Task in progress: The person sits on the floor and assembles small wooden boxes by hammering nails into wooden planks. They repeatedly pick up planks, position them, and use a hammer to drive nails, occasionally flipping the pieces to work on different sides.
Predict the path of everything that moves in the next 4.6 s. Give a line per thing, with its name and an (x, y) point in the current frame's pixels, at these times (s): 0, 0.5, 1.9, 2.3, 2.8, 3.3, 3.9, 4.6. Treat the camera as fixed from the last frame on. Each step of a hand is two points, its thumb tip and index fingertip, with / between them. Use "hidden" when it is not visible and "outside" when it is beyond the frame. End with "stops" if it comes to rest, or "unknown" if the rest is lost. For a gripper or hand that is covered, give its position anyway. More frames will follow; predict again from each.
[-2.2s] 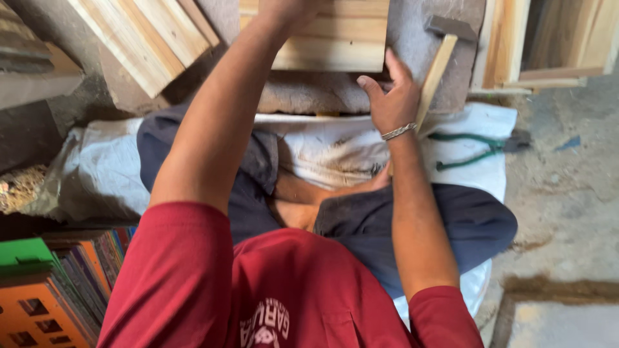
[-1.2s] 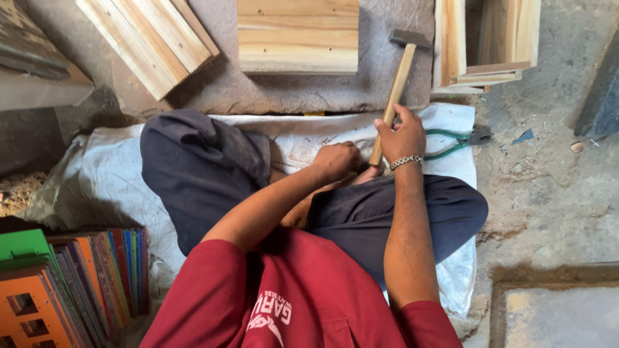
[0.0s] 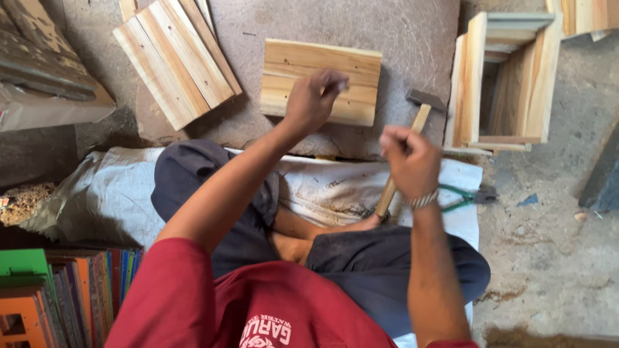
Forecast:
hammer with wooden handle: (408, 145) (408, 145) (406, 81) (422, 54) (447, 45) (503, 63) (427, 97) (410, 109)
small metal nail: (345, 83) (359, 36) (353, 39) (354, 42) (355, 42) hidden hidden hidden
left hand: (344, 87)/(346, 84) (347, 39)/(352, 32) (352, 45)/(347, 26) (353, 44)/(342, 25) (351, 45)/(343, 27) (343, 42)/(336, 7) (347, 42)/(338, 19) (367, 216)/(367, 208)
right hand: (387, 136)/(386, 131) (370, 47)/(370, 41) (375, 144)/(400, 110) (385, 124)/(409, 94) (403, 121)/(433, 93) (434, 112)/(476, 80) (395, 150)/(426, 119) (403, 148)/(428, 128)

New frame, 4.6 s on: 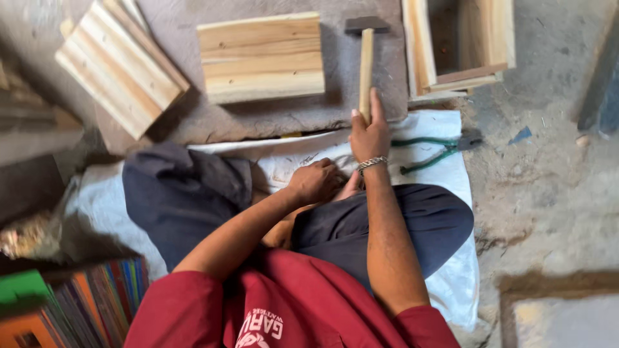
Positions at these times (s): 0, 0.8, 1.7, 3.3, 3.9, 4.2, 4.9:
hammer with wooden handle: (366, 73) (370, 60) (377, 51) stops
left hand: (339, 186)/(338, 178) (193, 65)/(190, 57) outside (278, 67)/(277, 62) (359, 170)/(354, 168) (342, 160)/(342, 153) (309, 129)/(314, 132)
right hand: (361, 113)/(382, 89) (345, 109)/(363, 86) (235, 70)/(223, 60) (313, 113)/(314, 93) (376, 113)/(393, 99) (374, 109)/(385, 93) (318, 133)/(318, 138)

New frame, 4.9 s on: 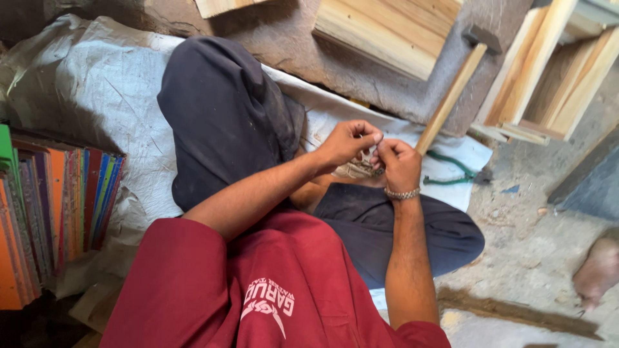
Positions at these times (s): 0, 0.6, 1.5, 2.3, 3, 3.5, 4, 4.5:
hammer with wooden handle: (453, 92) (453, 92) (461, 87) (414, 7) (395, 10) (401, 13) (406, 16) (440, 112)
small metal nail: (380, 140) outside hidden outside outside outside hidden hidden
left hand: (379, 135)/(378, 139) outside outside outside outside outside outside (375, 7)/outside
right hand: (381, 141)/(376, 145) outside (424, 126)/(447, 124) (389, 80)/(416, 51) (385, 71)/(410, 40) (398, 70)/(425, 42) (380, 87)/(406, 57) (426, 144)/(442, 127)

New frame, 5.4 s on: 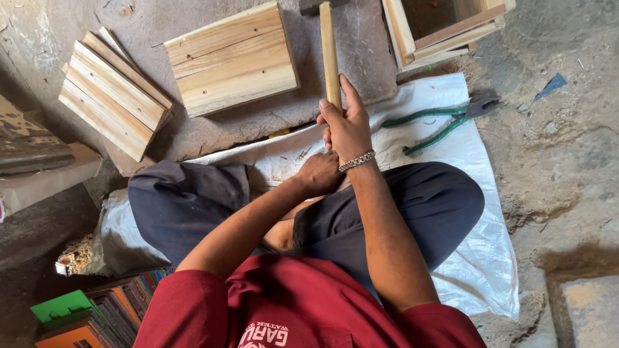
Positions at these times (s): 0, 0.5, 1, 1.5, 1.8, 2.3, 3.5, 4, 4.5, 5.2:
hammer with wooden handle: (331, 63) (332, 62) (329, 61) (325, 59) (321, 64) (286, 51) (302, 2) (293, 100) (289, 71) (341, 90)
small metal nail: hidden (310, 136) (274, 13) (276, 7) (276, 11) (277, 18) hidden hidden hidden hidden
left hand: (340, 174)/(340, 169) (306, 135)/(305, 121) (270, 14)/(274, 14) (271, 10)/(272, 4) (272, 16)/(273, 9) (278, 25)/outside (262, 25)/outside (258, 17)/outside (258, 15)/outside (319, 151)/(316, 148)
right hand: (323, 103)/(340, 77) (324, 102)/(341, 76) (323, 101)/(338, 76) (317, 97)/(335, 71) (315, 90)/(329, 67) (301, 108)/(306, 69) (299, 91)/(315, 47) (302, 148)/(303, 116) (305, 121)/(312, 91) (332, 121)/(352, 92)

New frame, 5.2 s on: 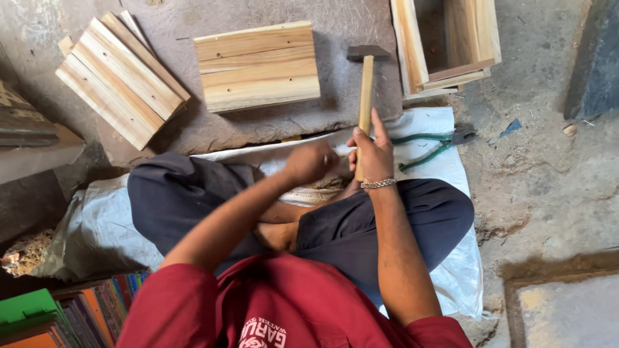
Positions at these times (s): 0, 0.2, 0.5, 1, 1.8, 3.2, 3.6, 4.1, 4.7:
hammer with wooden handle: (366, 104) (365, 108) (368, 105) (366, 106) (363, 99) (348, 92) (351, 107) (346, 70) (341, 74)
small metal nail: hidden hidden hidden (327, 156) (315, 65) (322, 38) (317, 46) (312, 48) (312, 48)
left hand: (333, 158)/(330, 156) (340, 186)/(342, 181) (346, 185)/(348, 179) (325, 151)/(322, 146) (314, 63)/(312, 64) (318, 44)/(316, 39) (313, 47)/(313, 42) (311, 54)/(303, 29) (310, 54)/(292, 16)
right hand: (356, 130)/(372, 108) (357, 132)/(373, 110) (358, 129)/(372, 108) (357, 127)/(370, 107) (355, 125)/(368, 103) (342, 131)/(355, 111) (343, 134)/(356, 115) (341, 119)/(354, 91) (340, 119)/(348, 87)

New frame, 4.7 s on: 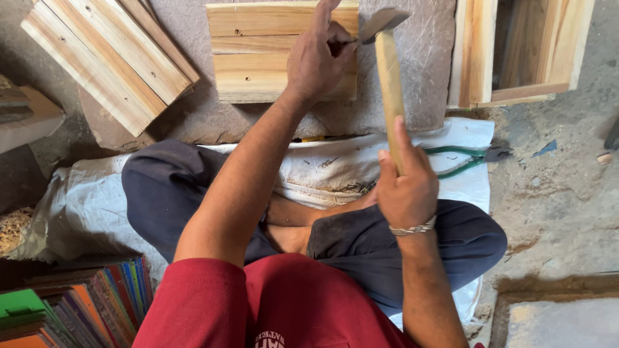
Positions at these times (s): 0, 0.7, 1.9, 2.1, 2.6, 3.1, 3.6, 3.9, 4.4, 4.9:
hammer with wooden handle: (393, 97) (409, 90) (397, 124) (408, 122) (410, 131) (413, 136) (419, 128) (423, 126) (427, 118) (425, 118)
small metal nail: hidden hidden hidden hidden hidden hidden (358, 167) (364, 98) (374, 49) (373, 54)
left hand: (351, 49)/outside (336, 38)/outside (342, 29)/outside (343, 34)/outside (367, 200)/(368, 191) (368, 194)/(371, 185) (358, 168)/(359, 159) (357, 103)/(364, 92) (370, 47)/(373, 49) (364, 52)/(371, 54)
right hand: (381, 151)/(399, 116) (403, 162)/(425, 130) (383, 172)/(408, 145) (389, 159)/(413, 133) (396, 162)/(415, 134) (398, 161)/(418, 134) (404, 156)/(423, 130) (406, 154)/(425, 127) (413, 148)/(428, 121) (411, 147)/(425, 120)

